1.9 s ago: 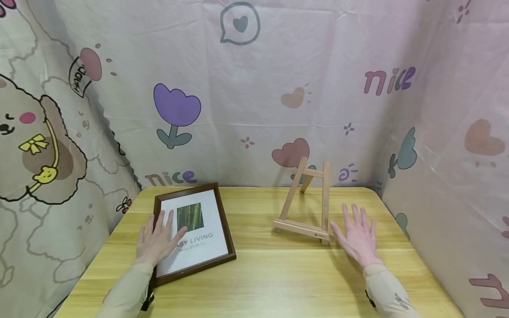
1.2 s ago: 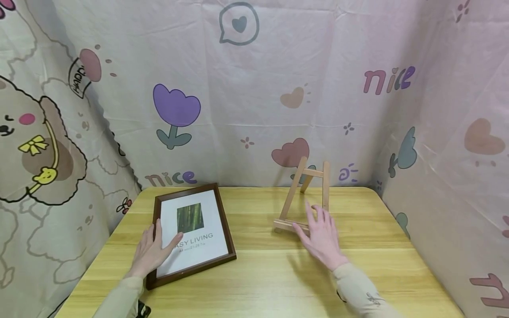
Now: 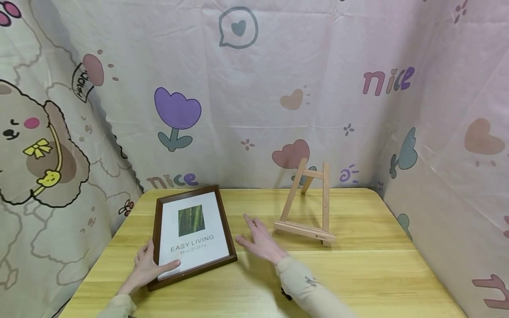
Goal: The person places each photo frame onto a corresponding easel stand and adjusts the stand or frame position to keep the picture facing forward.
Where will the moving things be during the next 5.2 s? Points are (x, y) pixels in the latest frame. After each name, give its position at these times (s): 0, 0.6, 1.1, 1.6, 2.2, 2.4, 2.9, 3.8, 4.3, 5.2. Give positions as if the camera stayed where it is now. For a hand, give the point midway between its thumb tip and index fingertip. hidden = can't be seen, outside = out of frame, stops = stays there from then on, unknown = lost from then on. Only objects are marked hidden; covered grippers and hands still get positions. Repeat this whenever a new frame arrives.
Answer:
brown wooden photo frame: (192, 235) (192, 235) (192, 235) (192, 235) (192, 233) (192, 231) (191, 228) (190, 220) (189, 217) (193, 208)
right hand: (235, 228) (222, 237) (217, 245) (216, 252) (217, 248) (217, 246) (218, 243) (218, 239) (218, 237) (226, 232)

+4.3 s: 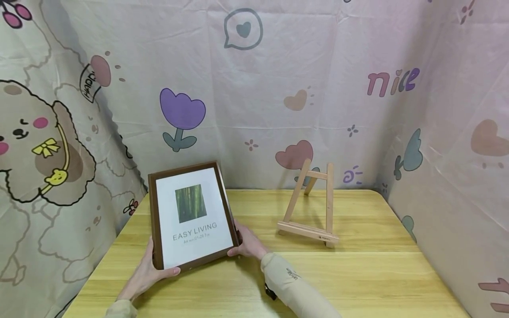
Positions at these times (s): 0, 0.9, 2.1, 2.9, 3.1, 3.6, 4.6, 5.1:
brown wooden photo frame: (192, 216) (197, 208) (213, 197) (231, 191) (236, 190) (245, 188) (265, 186) (274, 185)
left hand: (157, 252) (163, 245) (178, 236) (198, 229) (202, 228) (211, 225) (230, 220) (239, 217)
right hand: (222, 237) (229, 232) (247, 227) (265, 225) (269, 226) (279, 224) (297, 225) (306, 225)

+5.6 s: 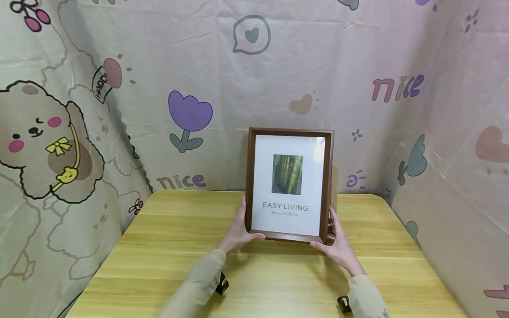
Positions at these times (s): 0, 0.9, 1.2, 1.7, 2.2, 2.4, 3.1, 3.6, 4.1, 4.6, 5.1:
brown wooden photo frame: (288, 185) (304, 184) (308, 184) (316, 183) (320, 184) stops
small light wooden easel: (334, 193) (334, 193) (334, 193) (334, 193) (334, 193) (334, 193) (334, 193) (334, 193) (334, 193) (334, 193) (310, 237)
left hand: (251, 216) (263, 212) (266, 211) (272, 210) (276, 208) (278, 208) (279, 210) stops
right hand: (317, 227) (330, 227) (333, 227) (339, 227) stops

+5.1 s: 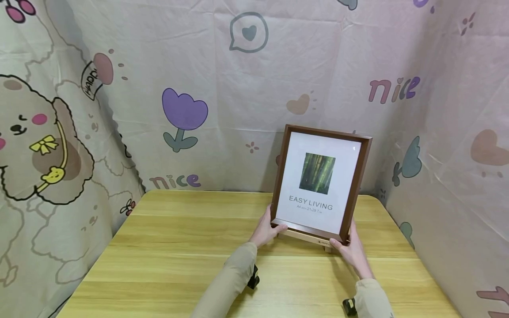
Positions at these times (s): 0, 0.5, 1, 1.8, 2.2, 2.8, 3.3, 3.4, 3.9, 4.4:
brown wooden photo frame: (319, 184) (316, 184) (310, 183) (302, 182) (298, 182) (291, 182) (285, 181) (283, 180) (276, 179) (270, 179)
small light wooden easel: (306, 238) (303, 237) (300, 237) (294, 237) (291, 237) (285, 236) (280, 235) (279, 235) (274, 235) (269, 234)
left hand: (275, 215) (272, 215) (267, 216) (261, 214) (256, 215) (251, 216) (246, 216) (244, 217) (238, 217) (233, 219)
right hand: (339, 229) (336, 228) (332, 227) (325, 225) (321, 224) (315, 222) (310, 221) (308, 220) (302, 219) (296, 219)

